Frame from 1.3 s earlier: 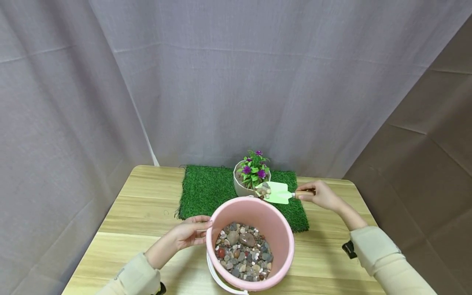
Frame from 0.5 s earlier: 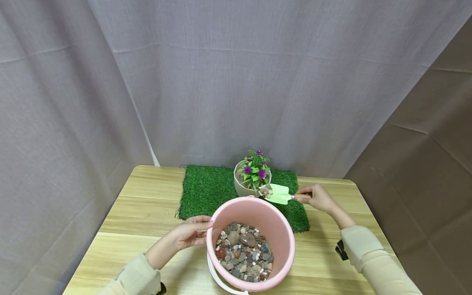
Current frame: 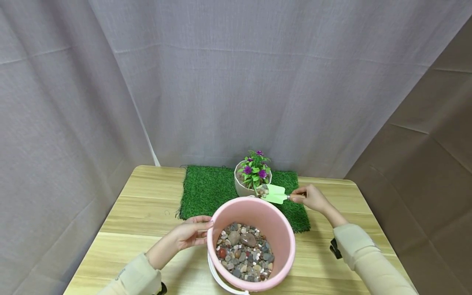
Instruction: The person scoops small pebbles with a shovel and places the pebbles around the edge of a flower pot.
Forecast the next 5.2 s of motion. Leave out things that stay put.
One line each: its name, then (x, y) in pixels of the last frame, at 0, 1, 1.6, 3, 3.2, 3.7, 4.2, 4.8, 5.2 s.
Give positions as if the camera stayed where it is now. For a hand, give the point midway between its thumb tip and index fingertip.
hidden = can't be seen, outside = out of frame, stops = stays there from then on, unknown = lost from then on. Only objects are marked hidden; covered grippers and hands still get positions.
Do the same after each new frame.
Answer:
light green shovel with wooden handle: (280, 195) (268, 186) (267, 182) (258, 181) (258, 185) (262, 198) (262, 223) (263, 236) (263, 246)
right hand: (298, 197) (285, 189) (281, 184) (279, 181) (281, 186) (286, 198) (286, 220) (281, 230) (277, 233)

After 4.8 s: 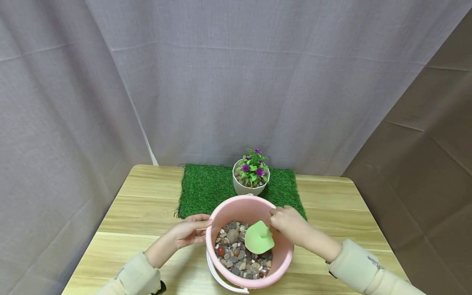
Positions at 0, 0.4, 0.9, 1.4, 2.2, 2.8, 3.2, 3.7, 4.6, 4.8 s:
light green shovel with wooden handle: (262, 234) (262, 244) (255, 253) (249, 249) (255, 226) (263, 211) (270, 199) (283, 186) (290, 177) (287, 176)
right hand: (279, 228) (275, 231) (274, 242) (267, 240) (276, 220) (283, 207) (291, 197) (305, 185) (307, 179) (302, 177)

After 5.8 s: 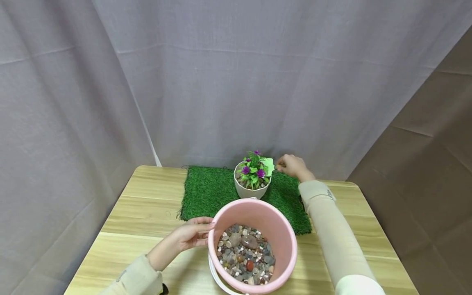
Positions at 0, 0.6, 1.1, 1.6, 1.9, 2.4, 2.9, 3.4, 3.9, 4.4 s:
light green shovel with wooden handle: (270, 166) (265, 154) (278, 155) (288, 164) (293, 169) (285, 182) (262, 217) (253, 235) (246, 249) (244, 252)
right hand: (283, 167) (282, 155) (296, 157) (307, 165) (312, 172) (306, 183) (284, 214) (272, 229) (265, 240) (264, 242)

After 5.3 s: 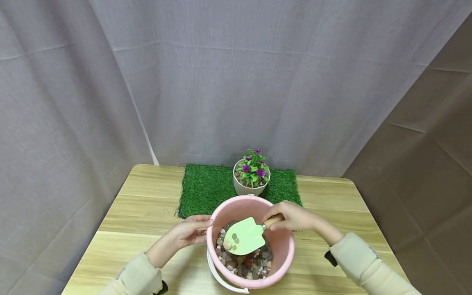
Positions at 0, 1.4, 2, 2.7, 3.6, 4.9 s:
light green shovel with wooden handle: (251, 234) (281, 194) (280, 195) (263, 191) (260, 184) (255, 239)
right hand: (274, 224) (303, 195) (300, 197) (280, 192) (278, 187) (272, 230)

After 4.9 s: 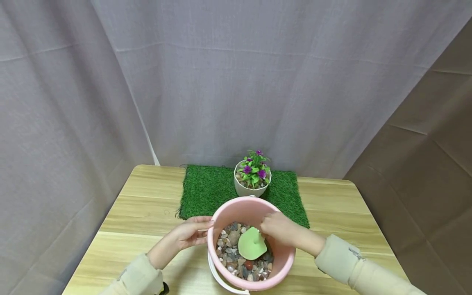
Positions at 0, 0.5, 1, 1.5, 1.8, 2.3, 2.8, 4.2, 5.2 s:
light green shovel with wooden handle: (255, 241) (256, 241) (251, 243) (246, 244) (250, 233) (256, 221) (264, 210) (288, 196) (269, 194)

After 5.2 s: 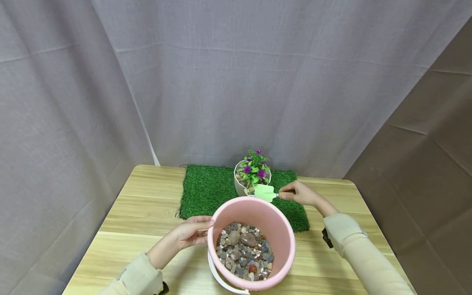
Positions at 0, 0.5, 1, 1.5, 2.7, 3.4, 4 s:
light green shovel with wooden handle: (268, 193) (263, 189) (261, 187) (262, 188) (276, 202) (284, 211) (293, 217)
left hand: (225, 222) (225, 222) (225, 222) (225, 222) (224, 223) (196, 226) (194, 221)
right hand: (286, 195) (279, 191) (277, 187) (280, 189) (296, 205) (303, 221) (305, 228)

